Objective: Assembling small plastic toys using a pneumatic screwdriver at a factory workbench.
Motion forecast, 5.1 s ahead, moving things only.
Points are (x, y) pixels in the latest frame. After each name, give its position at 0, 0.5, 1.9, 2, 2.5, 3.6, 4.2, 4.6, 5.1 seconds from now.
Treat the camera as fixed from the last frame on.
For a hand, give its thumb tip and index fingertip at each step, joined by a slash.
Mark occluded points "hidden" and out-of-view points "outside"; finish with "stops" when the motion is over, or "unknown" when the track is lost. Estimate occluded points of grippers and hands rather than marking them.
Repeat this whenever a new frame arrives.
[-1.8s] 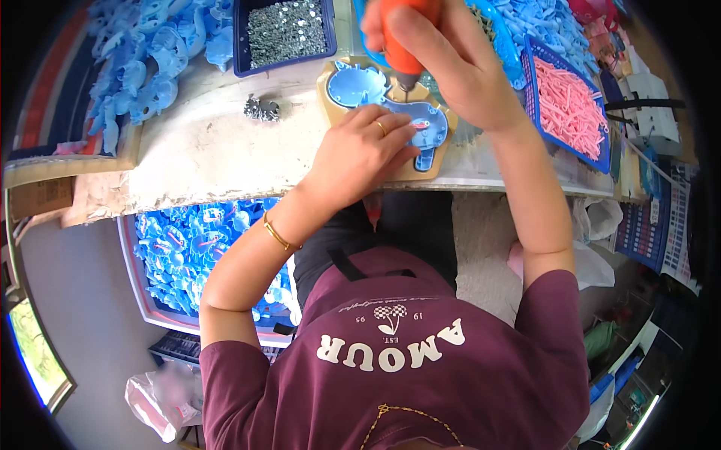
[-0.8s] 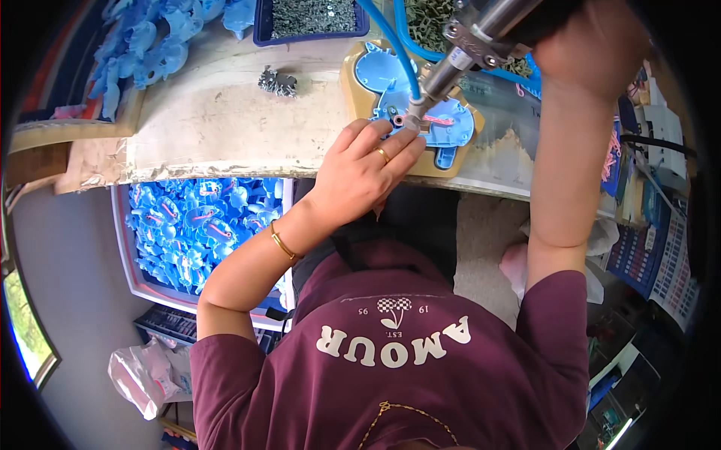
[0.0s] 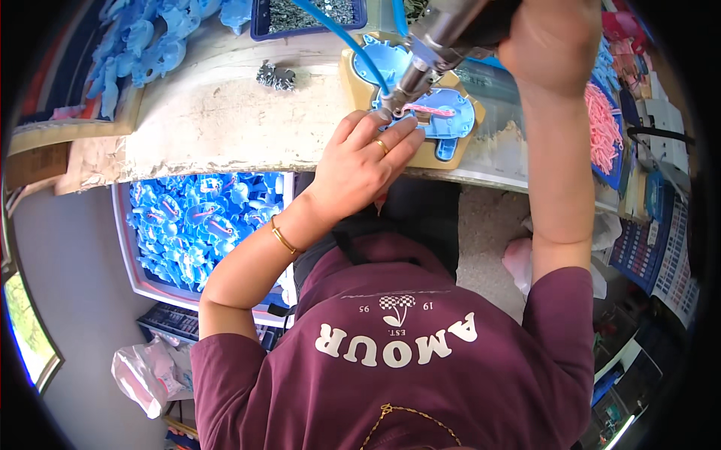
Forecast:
silver pneumatic screwdriver with blue hose: (442, 36) outside outside stops
blue toy body shell: hidden hidden hidden hidden hidden (159, 58) (159, 58) (153, 60) (289, 129)
small blue toy leg: hidden hidden (428, 127) (431, 131) (440, 154) (405, 128) (399, 139) stops
small blue toy leg: hidden hidden hidden hidden (531, 92) (442, 132) (447, 135) (444, 133) (443, 147)
left hand: (399, 155)/(417, 133) (365, 148)/(390, 132) (407, 167)/(432, 133) (412, 170)/(437, 136) (422, 188)/(445, 159) (412, 159)/(411, 126) (371, 142)/(370, 105) (176, 66)/(169, 62) (226, 164)/(227, 149)

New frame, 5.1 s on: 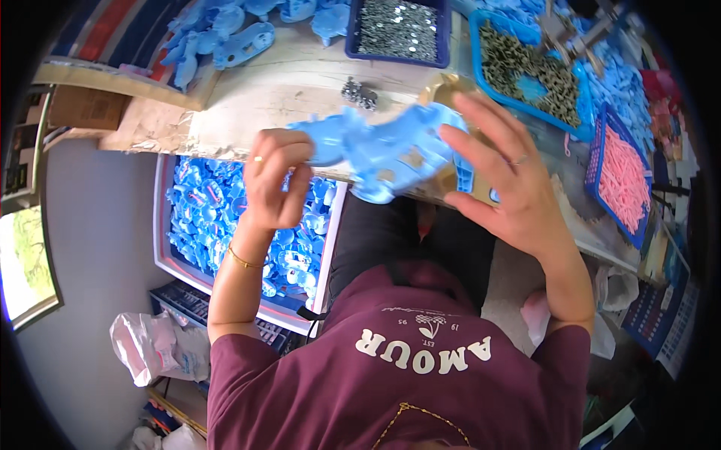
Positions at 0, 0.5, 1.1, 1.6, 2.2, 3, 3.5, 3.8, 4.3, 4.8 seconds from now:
blue toy body shell: (381, 146) (478, 140) (487, 144) (476, 142) stops
small olive plastic part: hidden hidden hidden hidden (565, 91) (520, 166) (498, 151) (494, 143) (493, 148) (486, 151)
pink plastic lever: hidden hidden hidden hidden hidden hidden hidden (593, 120) (507, 153) (498, 153)
left hand: (303, 163)/(310, 150) (451, 164)/(466, 110) (489, 189)/(504, 137) (480, 188)/(496, 140) (493, 177)/(511, 131) (523, 163)/(519, 158) (501, 137)/(497, 132) (497, 125)/(491, 129) (496, 131)/(492, 136) (481, 123)/(480, 126)
right hand: (469, 182)/(454, 129) (485, 180)/(490, 119) (506, 185)/(513, 138) (564, 109)/(562, 100) (569, 88)/(563, 87) (526, 167)/(512, 163) (603, 153)/(606, 147) (597, 138)/(593, 125) (511, 163)/(512, 141) (496, 161)/(496, 147)

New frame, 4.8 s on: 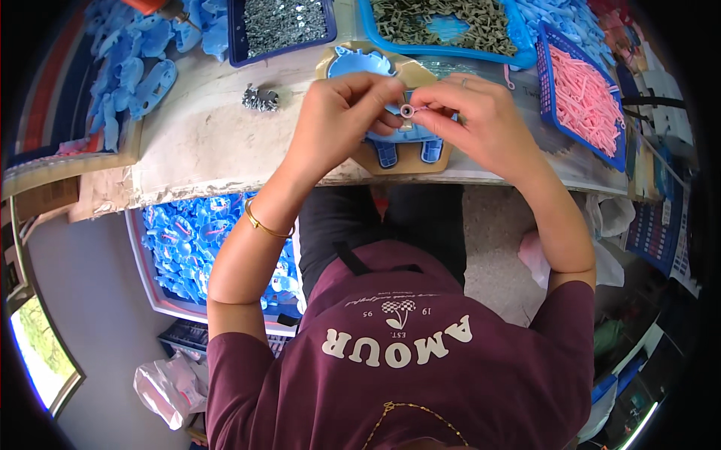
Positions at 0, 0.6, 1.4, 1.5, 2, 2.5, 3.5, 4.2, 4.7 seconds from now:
orange electric screwdriver: (146, 4) (146, 4) (146, 4) (146, 4) outside outside (377, 29) (448, 48) (471, 45)
small olive plastic part: (406, 111) (377, 120) (381, 119) stops
pink plastic lever: (421, 109) (389, 119) (399, 113) (398, 112) (412, 113) stops
left hand: (390, 84)/(395, 87) (354, 101)/(355, 90) (384, 150)/(381, 124) (382, 148)/(379, 122) (342, 101)/(339, 86) (302, 37)/(284, 40) (385, 100)/(370, 94) (421, 117)/(405, 91) (422, 140)/(414, 117)
right hand: (420, 119)/(416, 103) (392, 122)/(390, 112) (425, 114)/(430, 111) (424, 114)/(429, 109) unknown

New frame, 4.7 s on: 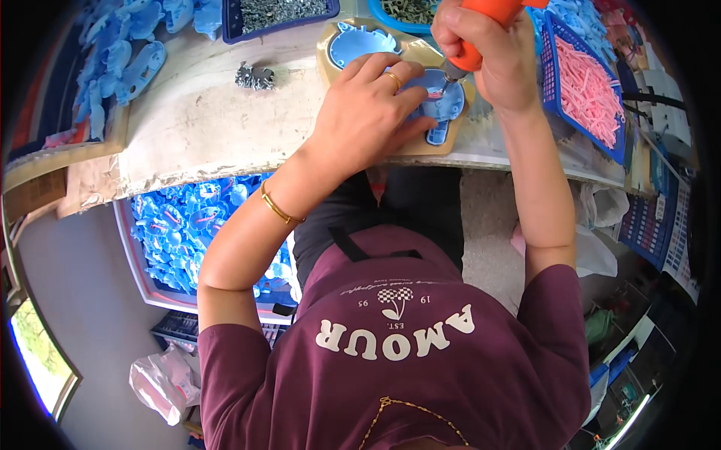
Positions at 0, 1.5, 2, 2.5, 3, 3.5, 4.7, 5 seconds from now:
orange electric screwdriver: (482, 28) hidden hidden outside stops
silver pneumatic screwdriver with blue hose: hidden hidden (407, 12) outside hidden hidden hidden hidden
blue toy body shell: (403, 81) (403, 81) (403, 81) (375, 104) hidden hidden hidden hidden
small blue toy leg: (436, 132) (436, 132) (436, 132) (406, 167) hidden hidden hidden hidden
small blue toy leg: hidden hidden hidden hidden hidden (498, 90) (402, 134) (412, 132)
pink plastic lever: (430, 96) (430, 96) (430, 96) (382, 114) hidden hidden hidden hidden
left hand: (425, 121)/(418, 98) (396, 136)/(407, 104) (394, 135)/(402, 105) (326, 156)/(334, 139) (214, 215)/(206, 174) (463, 122)/(498, 91) (390, 179)/(404, 143) (397, 170)/(412, 140)

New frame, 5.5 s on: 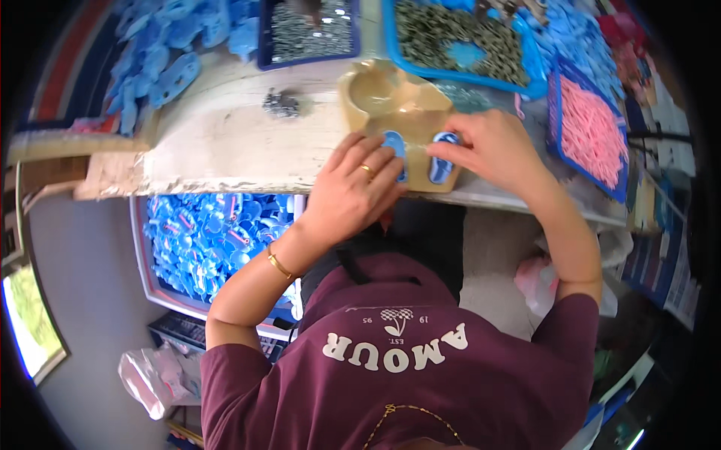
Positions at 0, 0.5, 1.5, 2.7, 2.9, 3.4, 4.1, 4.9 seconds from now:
blue toy body shell: (172, 81) (175, 80) (414, 126) stops
small blue toy leg: (393, 153) (400, 170) stops
small blue toy leg: (442, 157) (443, 158) (441, 172) stops
small olive plastic part: hidden hidden hidden hidden hidden (503, 46) (419, 103) (430, 118)
left hand: (399, 190)/(401, 159) (180, 95)/(175, 83) (403, 171)/(412, 147) (425, 163)/(429, 118) (424, 163)/(428, 116) (425, 144)/(429, 110) (402, 88)/(407, 92) (420, 103)/(417, 106)
right hand: (441, 156)/(450, 138) (444, 142)/(448, 127) (469, 156)/(465, 114) (507, 71)/(508, 59) (489, 65)/(491, 65) (497, 54)/(499, 43) (566, 95)/(566, 91) (558, 82)/(550, 76)

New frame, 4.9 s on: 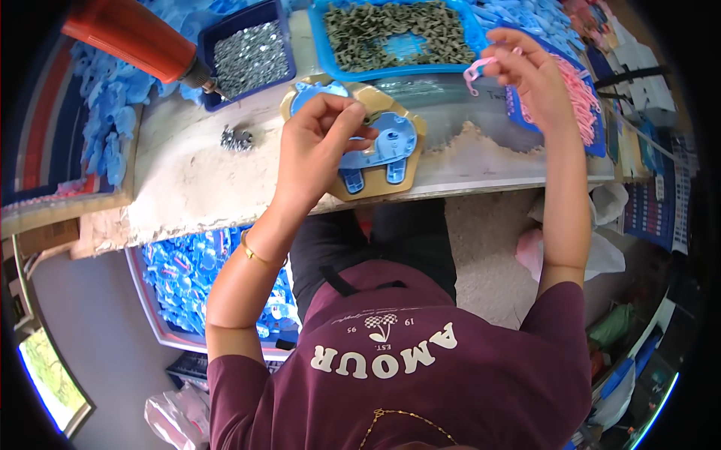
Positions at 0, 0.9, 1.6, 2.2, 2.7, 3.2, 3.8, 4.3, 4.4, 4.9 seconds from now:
orange electric screwdriver: (135, 38) (135, 38) (135, 38) (135, 38) (135, 38) (135, 38) (178, 36) (218, 38) (232, 36) (283, 22)
small olive plastic part: (370, 119) (357, 119) (356, 135) (344, 146) hidden hidden (321, 155) stops
pink plastic lever: (487, 63) (390, 107) (379, 129) (356, 143) (360, 140) (364, 138) (349, 144) stops
left hand: (358, 107)/(359, 110) (347, 100)/(355, 113) (351, 116)/(355, 120) (301, 109)/(306, 102) (352, 171)/(349, 147) (354, 176)/(352, 147) (343, 158)/(337, 136) (269, 65)/(259, 62) (281, 64)/(272, 57) (277, 59)/(273, 57)
right hand: (503, 47)/(494, 43) (404, 101)/(396, 91) (395, 132)/(382, 113) (359, 146)/(364, 135) (364, 140)/(367, 135) (389, 138)/(391, 132) (206, 59)/(203, 31) (170, 17)/outside (182, 17)/outside outside

